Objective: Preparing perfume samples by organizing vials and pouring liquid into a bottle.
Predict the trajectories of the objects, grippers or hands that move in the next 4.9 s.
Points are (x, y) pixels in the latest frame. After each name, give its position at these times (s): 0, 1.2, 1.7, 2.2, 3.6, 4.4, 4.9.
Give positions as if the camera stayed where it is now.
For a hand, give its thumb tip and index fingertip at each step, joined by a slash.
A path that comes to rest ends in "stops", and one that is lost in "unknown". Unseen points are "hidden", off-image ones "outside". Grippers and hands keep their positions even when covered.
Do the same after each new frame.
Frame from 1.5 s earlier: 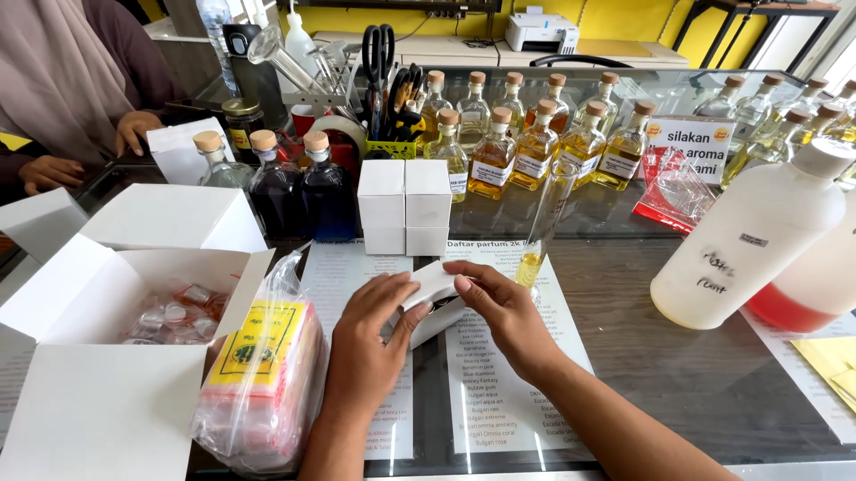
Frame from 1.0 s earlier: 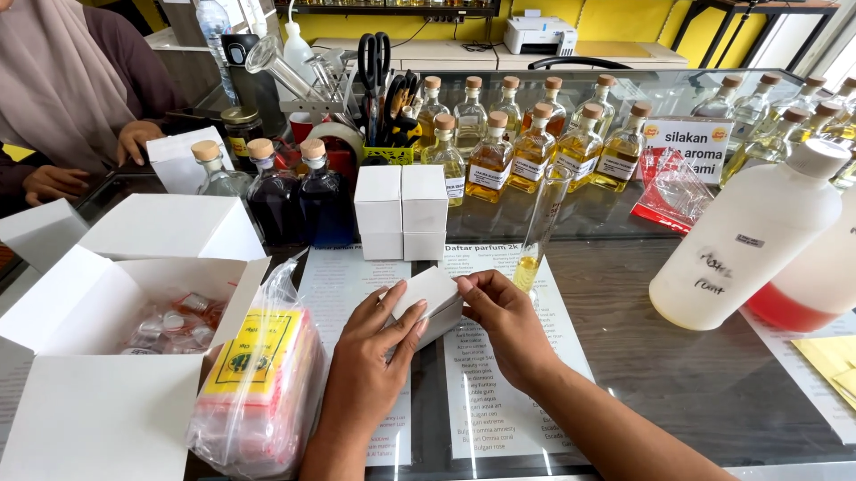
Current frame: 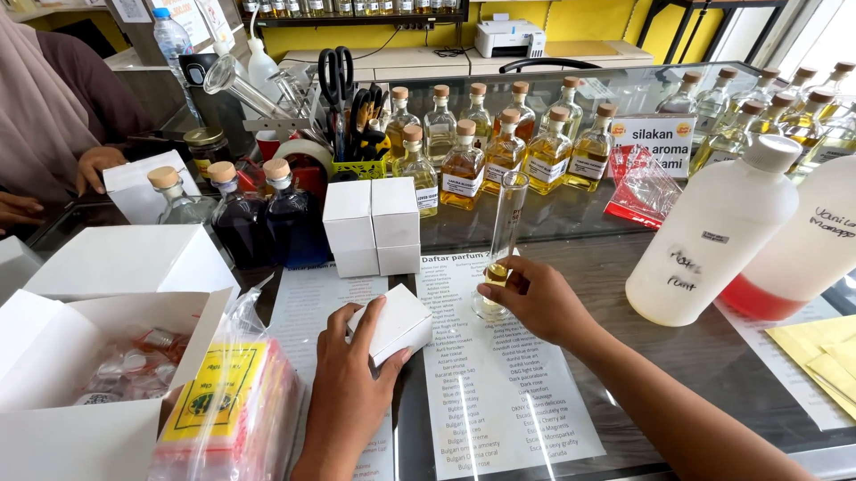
small white cardboard box: (393, 325) (377, 176) (370, 182) stops
glass graduated cylinder: (504, 244) (557, 207) stops
white plastic bottle with handwritten label: (710, 235) (710, 235) (702, 241) (575, 304) (450, 312) stops
white screw cap: (773, 152) (773, 152) (776, 155) (665, 202) (544, 263) (549, 362) (548, 363)
left hand: (403, 353)/(382, 299) (423, 176)/(354, 148) (456, 315)/(436, 293) (555, 434)/(502, 292) (446, 370)/(401, 274) (447, 374)/(397, 277) (447, 376)/(396, 280)
right hand: (481, 289)/(496, 293) (522, 290)/(555, 241) (745, 161)/(750, 143) (641, 208)/(635, 179) (523, 294)/(500, 256) (541, 383)/(539, 346) (490, 300)/(484, 249)

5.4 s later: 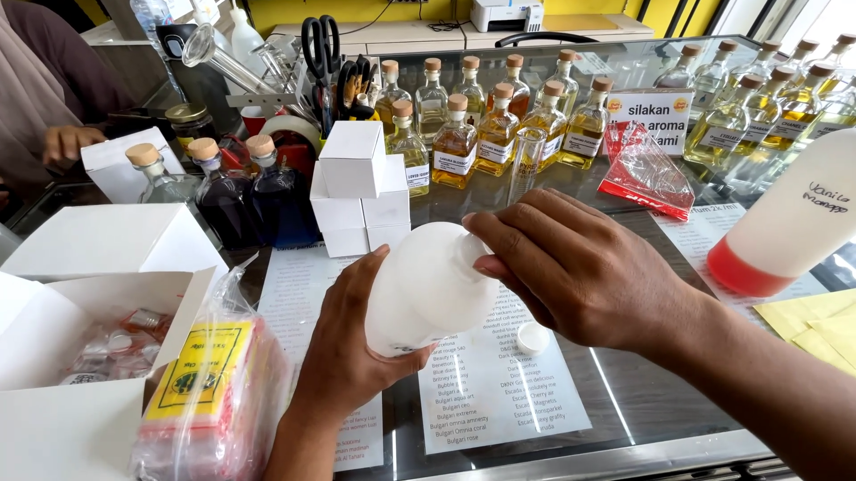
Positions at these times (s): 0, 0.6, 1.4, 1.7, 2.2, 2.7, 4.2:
glass graduated cylinder: (524, 167) (524, 167) (524, 167) (524, 167) (525, 202) (510, 190) (551, 165)
white plastic bottle with handwritten label: (428, 289) (434, 290) (421, 283) (423, 284) (426, 284) (403, 264) (409, 270)
translucent inner bottle plug: (476, 253) (496, 249) (552, 333) (570, 340) (565, 348) stops
left hand: (431, 349)/(381, 256) (429, 349)/(381, 254) (430, 347)/(374, 253) (431, 344)/(375, 250) (435, 346)/(378, 252) (417, 319)/(349, 240) (424, 325)/(354, 245)
right hand: (480, 265)/(471, 220) (507, 262)/(485, 221) (542, 351)/(539, 322) (556, 337)/(548, 308) (510, 236)/(535, 167) (510, 219)/(529, 184) (570, 173)/(548, 148)

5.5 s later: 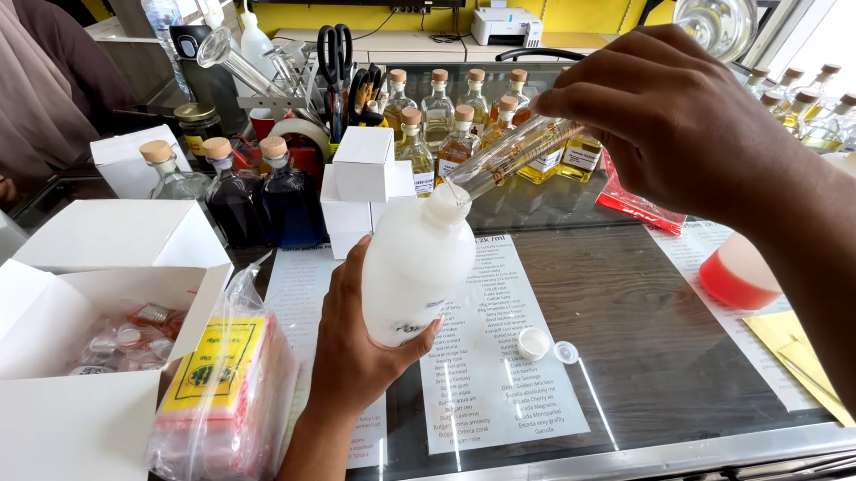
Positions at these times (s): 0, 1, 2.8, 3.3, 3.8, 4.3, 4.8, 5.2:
glass graduated cylinder: (555, 131) (455, 111) (513, 10) (514, 10) (519, 40) (531, 58) (473, 117) (466, 122)
left hand: (438, 328)/(365, 242) (407, 300)/(347, 230) (463, 106)/(454, 155) (463, 102)/(461, 149) (472, 112)/(459, 164) (461, 125)/(462, 106) (460, 301)/(367, 228) (458, 299)/(372, 234)
right hand: (573, 121)/(535, 117) (573, 50)/(472, 68) unknown

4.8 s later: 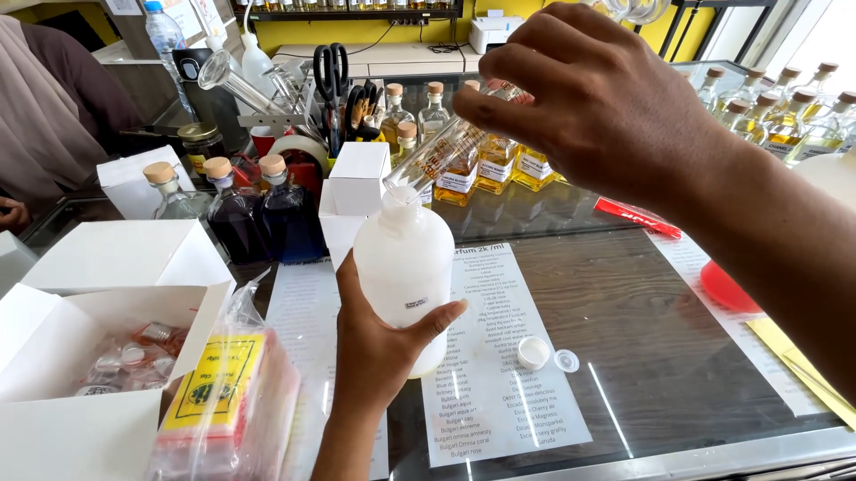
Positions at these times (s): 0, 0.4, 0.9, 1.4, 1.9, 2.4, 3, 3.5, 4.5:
glass graduated cylinder: (461, 134) (457, 139) (452, 139) (443, 139) (445, 139) (447, 145) (493, 198) (493, 202) (534, 248)
left hand: (460, 310)/(367, 240) (458, 308)/(373, 246) (458, 311)/(364, 255) (460, 311)/(366, 254) (460, 310)/(366, 256) (459, 311)/(365, 255) (454, 310)/(367, 250) (454, 313)/(368, 249) (441, 308)/(350, 249)
right hand: (496, 103)/(461, 99) (487, 93)/(460, 99) (496, 77)/(459, 92) (504, 64)/(471, 89) (496, 65)/(463, 88) (511, 81)/(473, 92) (521, 208)/(511, 173) (514, 212)/(503, 174) (555, 252)/(562, 209)

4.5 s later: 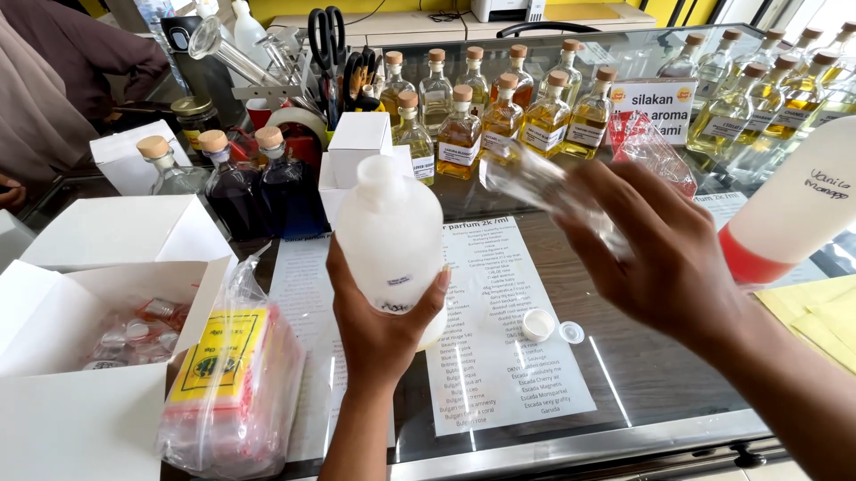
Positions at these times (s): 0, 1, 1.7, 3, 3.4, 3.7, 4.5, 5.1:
glass graduated cylinder: hidden (553, 196) (513, 260) stops
white plastic bottle with handwritten label: (389, 246) (396, 249) (399, 248) (421, 266) stops
white screw cap: (538, 325) (538, 325) (538, 325) (538, 325) (537, 308) (536, 292) (534, 225) (407, 183)
translucent inner bottle plug: (571, 331) (571, 331) (571, 331) hidden hidden (419, 190) (409, 194) hidden
left hand: (444, 280)/(350, 221) (451, 285)/(355, 225) (452, 285)/(359, 225) (469, 300)/(384, 224) (466, 306)/(373, 232) (463, 301)/(379, 227) (461, 312)/(371, 237) (461, 313)/(375, 235)
right hand: (562, 221)/(571, 175) (512, 222)/(541, 201) (561, 277)/(579, 267) (396, 199)/(395, 168) (391, 220)/(396, 170) (373, 294)/(415, 161) (516, 262)/(541, 202) (405, 208)/(404, 165)

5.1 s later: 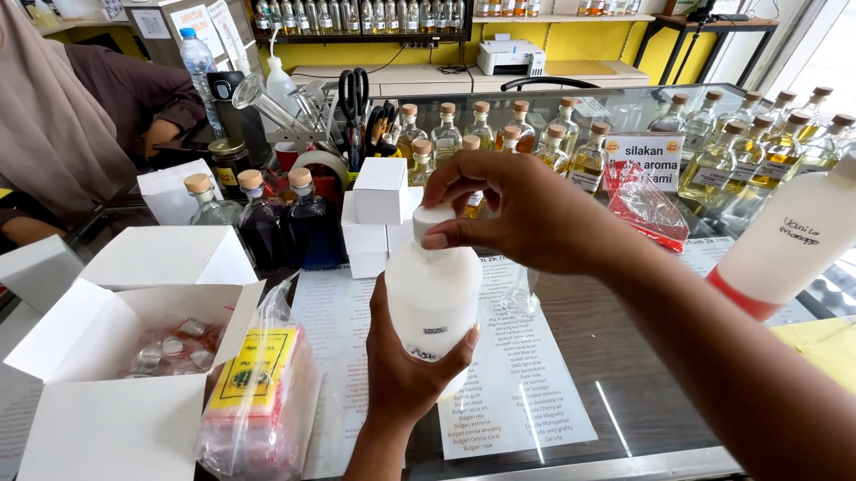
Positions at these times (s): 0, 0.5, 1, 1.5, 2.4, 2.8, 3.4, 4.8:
white plastic bottle with handwritten label: (433, 294) (433, 296) (432, 299) (426, 300) (418, 303) (430, 308) (642, 266) (600, 221)
white screw cap: (433, 223) (435, 230) (431, 236) (421, 237) (422, 244) (421, 258) (670, 187) (630, 151)
left hand: (473, 338)/(397, 267) (472, 340)/(395, 266) (472, 342)/(397, 267) (470, 342)/(396, 268) (465, 339)/(380, 273) (483, 364)/(396, 272) (488, 326)/(457, 289) (444, 300)/(436, 280)
right hand: (429, 244)/(429, 208) (465, 238)/(407, 246) (436, 265)/(416, 234) (416, 268)/(427, 240) (407, 270)/(418, 239) (438, 392)/(466, 255) (609, 288)/(659, 221) (509, 295)/(500, 260)

